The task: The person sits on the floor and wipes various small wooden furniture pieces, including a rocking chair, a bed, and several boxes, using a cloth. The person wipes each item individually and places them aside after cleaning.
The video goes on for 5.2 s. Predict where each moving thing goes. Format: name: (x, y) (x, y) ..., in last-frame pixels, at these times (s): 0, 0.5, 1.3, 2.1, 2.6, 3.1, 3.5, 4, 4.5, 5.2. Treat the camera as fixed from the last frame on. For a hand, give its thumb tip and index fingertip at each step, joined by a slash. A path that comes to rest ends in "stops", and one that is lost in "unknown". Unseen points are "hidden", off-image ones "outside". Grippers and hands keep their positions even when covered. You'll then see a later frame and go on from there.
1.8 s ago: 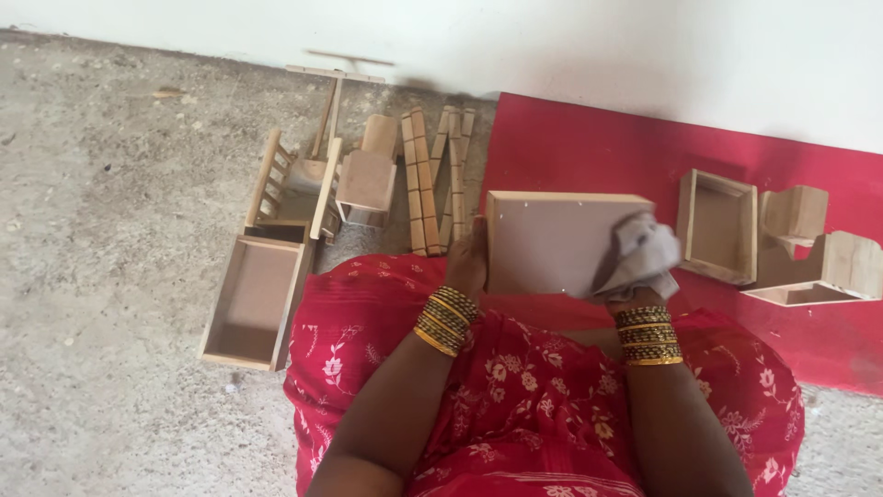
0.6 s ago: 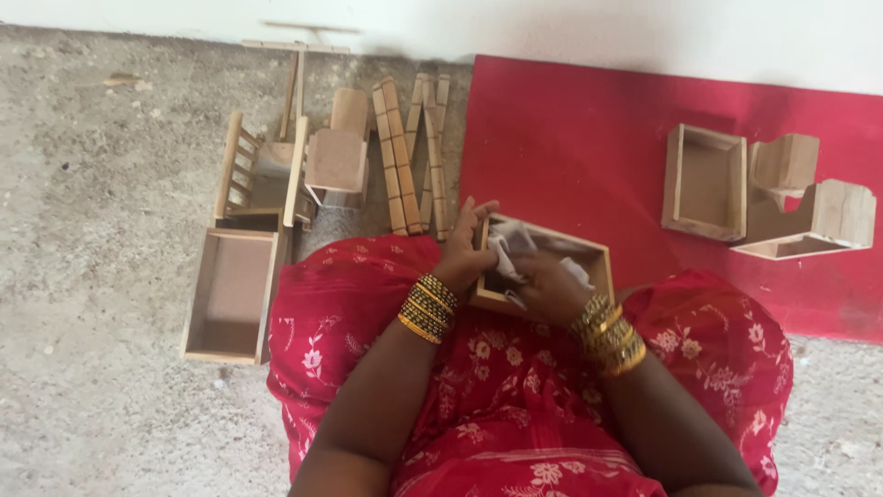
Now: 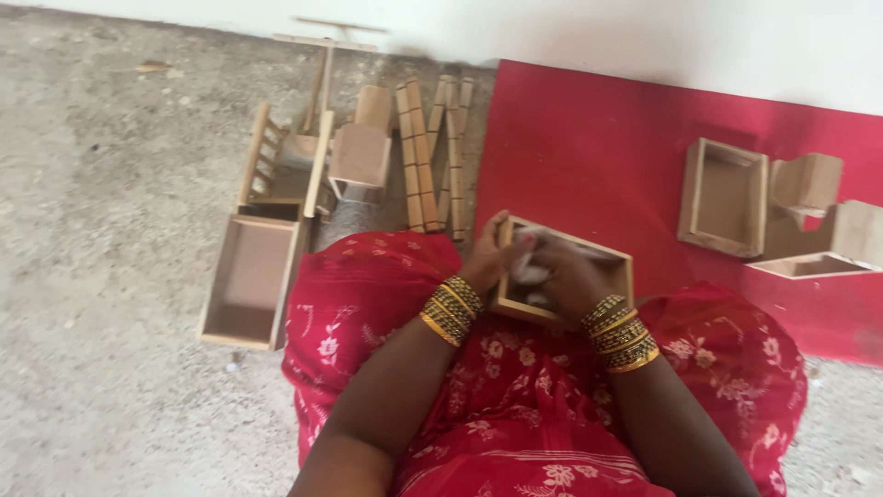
grey wiping cloth: (533, 260) (560, 272) (641, 238) (693, 200) (676, 252) (613, 290) (639, 225) (491, 244) (533, 270) (531, 237)
shallow wooden box: (563, 273) (568, 272) (206, 259) (237, 263) stops
shallow wooden box: (724, 197) (724, 197) (724, 197) (724, 197) (702, 213) (546, 256) (534, 241) (555, 249) (571, 256) (535, 269)
left hand: (527, 239)/(508, 214) (535, 238)/(513, 207) (191, 293)/(137, 324) (128, 257)/(127, 248) (476, 239)/(472, 233) (478, 206)/(476, 198) (494, 216)/(474, 227) (481, 232)/(482, 260) (502, 242)/(500, 260) (489, 237)/(486, 275)
right hand: (533, 280)/(524, 274) (559, 295)/(558, 285) (657, 239)/(660, 223) (696, 195)/(706, 189) (630, 238)/(668, 222) (588, 256)/(566, 256) (690, 196)/(655, 192) (491, 255)/(504, 243) (510, 238)/(505, 248) (551, 263)/(545, 224)

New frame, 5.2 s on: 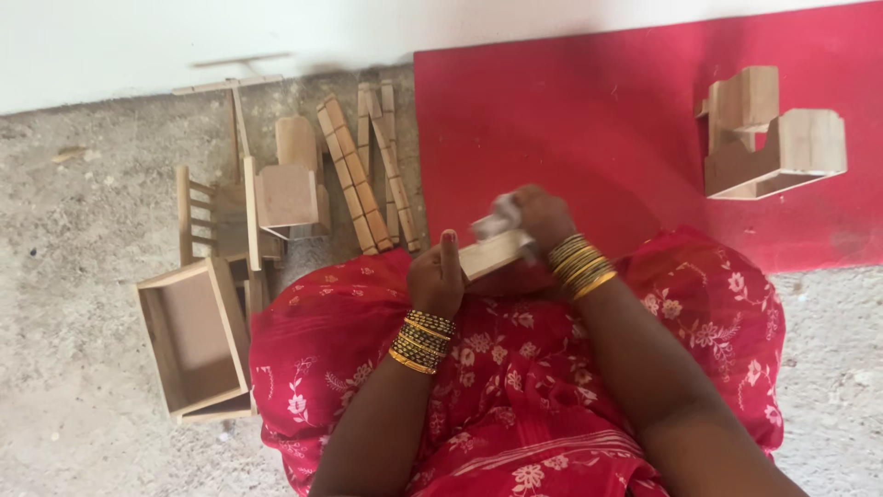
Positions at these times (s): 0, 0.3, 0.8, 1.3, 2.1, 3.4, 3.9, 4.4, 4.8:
grey wiping cloth: (499, 218) (546, 194) (498, 203) (579, 201) (592, 213) (597, 221) (547, 233) (570, 220) (585, 218)
shallow wooden box: (494, 262) (503, 244) (496, 211) (528, 221) (521, 246) (529, 239) (534, 240) (508, 230) (212, 221)
left hand: (451, 235)/(461, 271) (435, 217)/(448, 257) (416, 218)/(455, 210) (455, 220)/(472, 217) (479, 238)/(469, 180) (496, 228)/(481, 179) (492, 233)/(479, 186) (467, 212)/(450, 170) (217, 272)/(186, 288)
right hand: (525, 238)/(510, 202) (554, 183)/(567, 162) (463, 266)/(468, 270) (607, 155)/(582, 156) (612, 171)/(586, 196) (543, 241)/(556, 236) (525, 270)/(518, 272) (596, 237)/(582, 237) (640, 210)/(628, 190)

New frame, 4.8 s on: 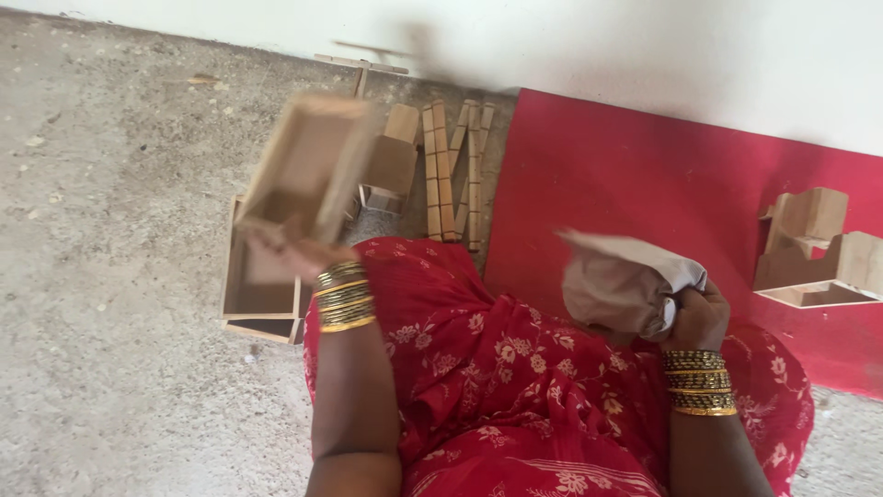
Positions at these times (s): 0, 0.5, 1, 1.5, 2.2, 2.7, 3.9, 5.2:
grey wiping cloth: (624, 283) (624, 296) (839, 289) (794, 283) (615, 273) (666, 269) (801, 240) (607, 295)
shallow wooden box: (309, 168) (247, 220) (231, 217) (262, 218) stops
wooden toy truck cab: (817, 251) (817, 251) (817, 251) (818, 235) (600, 221) (600, 221) (600, 221) (572, 247)
left hand: (288, 216)/(252, 222) (212, 257)/(163, 281) (200, 239)/(135, 252) (422, 223)/(397, 191) (473, 232)/(469, 218) (391, 229)/(373, 219) (392, 259)/(391, 223) (586, 270)/(562, 255)
right hand: (679, 291)/(673, 269) (666, 295)/(655, 279) outside (829, 262)/(824, 256) (634, 249)/(626, 259) (697, 251)/(690, 250) (825, 216)/(834, 202) (620, 267)/(624, 275)

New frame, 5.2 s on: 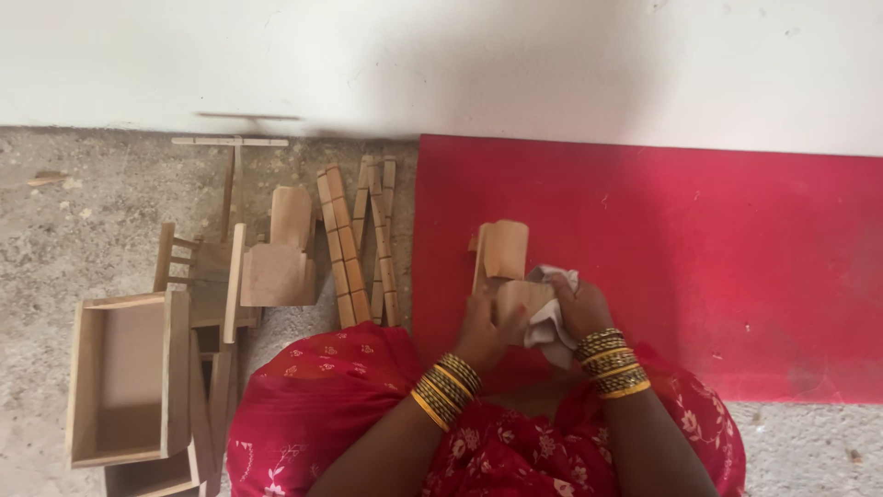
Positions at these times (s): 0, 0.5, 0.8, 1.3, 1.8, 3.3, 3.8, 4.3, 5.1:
grey wiping cloth: (552, 312) (561, 264) (512, 285) (522, 277) (547, 259) (544, 277) (413, 265) (353, 265) (373, 275)
wooden toy truck cab: (508, 276) (497, 308) (501, 305) (506, 311) (507, 295) (509, 290) (496, 302) (526, 285) (674, 253)
left hand: (523, 307)/(499, 286) (501, 323)/(472, 291) (513, 355)/(474, 285) (517, 357)/(479, 288) (521, 339)/(482, 280) (529, 323)/(488, 267) (427, 258)/(425, 244) (348, 251)/(344, 241) (371, 260)/(362, 248)
right hand: (559, 283)/(565, 288) (551, 258)/(557, 255) (477, 297)/(487, 266) (483, 292)/(489, 260) (540, 253)/(508, 256) (539, 258)/(514, 271) (485, 308)/(494, 271) (530, 308)/(536, 270) (708, 282)/(679, 254)

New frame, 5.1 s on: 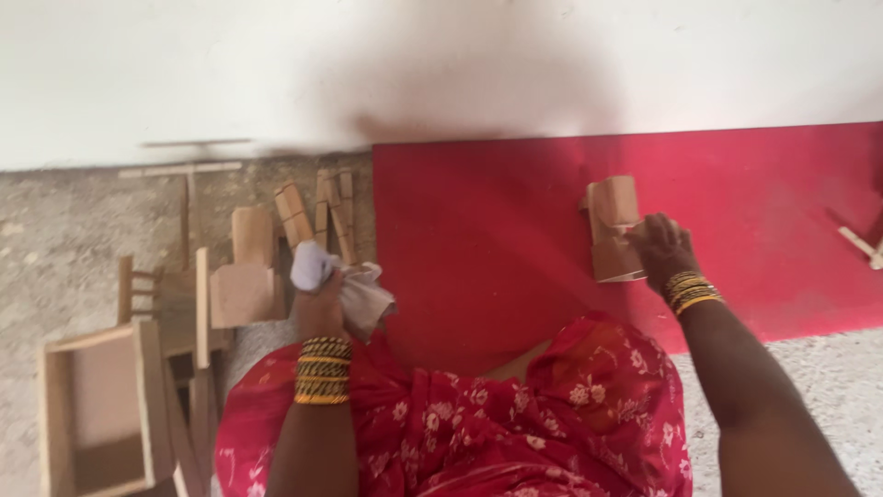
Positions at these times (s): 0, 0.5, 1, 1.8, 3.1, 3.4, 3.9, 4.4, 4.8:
grey wiping cloth: (342, 286) (406, 280) (497, 296) (507, 275) (454, 271) (476, 261) (458, 244) (527, 278) (520, 311)
shallow wooden box: (105, 411) (105, 411) (105, 411) (165, 242) (452, 320) (453, 315) (471, 319) (480, 296) (431, 262)
wooden toy truck cab: (617, 231) (639, 232) stops
left hand: (338, 271)/(328, 261) (408, 266)/(401, 249) (279, 330)/(264, 297) (176, 346)/(189, 330) (408, 315)/(433, 335) (418, 305)/(435, 330) (446, 304)/(439, 338) (428, 297)/(439, 316) (392, 280)/(418, 274)
right hand: (652, 253)/(624, 231) (590, 275)/(588, 229) (492, 297)/(492, 285) (527, 253)/(503, 255) (449, 291)/(461, 259) (461, 268)/(473, 247) (491, 260)/(488, 247) (525, 252)/(502, 264) (503, 301)/(498, 311)

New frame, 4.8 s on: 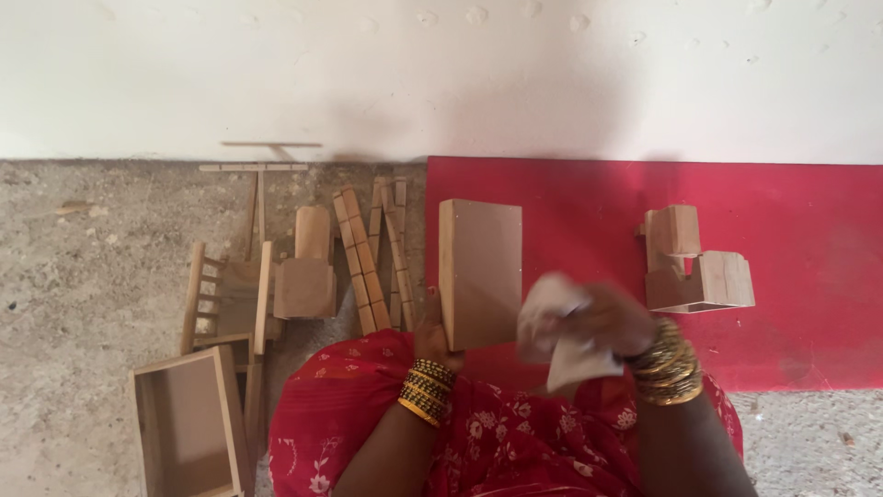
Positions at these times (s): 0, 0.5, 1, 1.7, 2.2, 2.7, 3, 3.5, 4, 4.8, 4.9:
grey wiping cloth: (563, 331) (510, 262) (494, 321) (550, 252) (547, 339) (539, 339) (548, 337) (549, 377) (538, 371) (580, 326) (604, 309)
shallow wooden box: (481, 273) (515, 294) (518, 269) (550, 294) (523, 362) (522, 366) (529, 371) (523, 371) (526, 373) (523, 306) (557, 281)
left hand: (434, 290)/(458, 286) (461, 299)/(486, 299) (467, 297)/(491, 302) (471, 300)/(481, 321) (487, 303)/(474, 277) (490, 312)/(480, 288) (497, 317)/(488, 289) (493, 314)/(486, 292) (500, 318)/(489, 298) (434, 290)/(412, 280) (416, 294)/(406, 282)
right hand: (546, 319)/(539, 329) (493, 297)/(501, 263) (473, 355)/(473, 321) (566, 274)/(547, 270) (563, 323)/(557, 317) (514, 339)/(517, 321) (501, 352)/(498, 340) (502, 413)/(494, 409) (523, 370)/(531, 353) (542, 367)/(550, 362) (557, 332)/(564, 333)

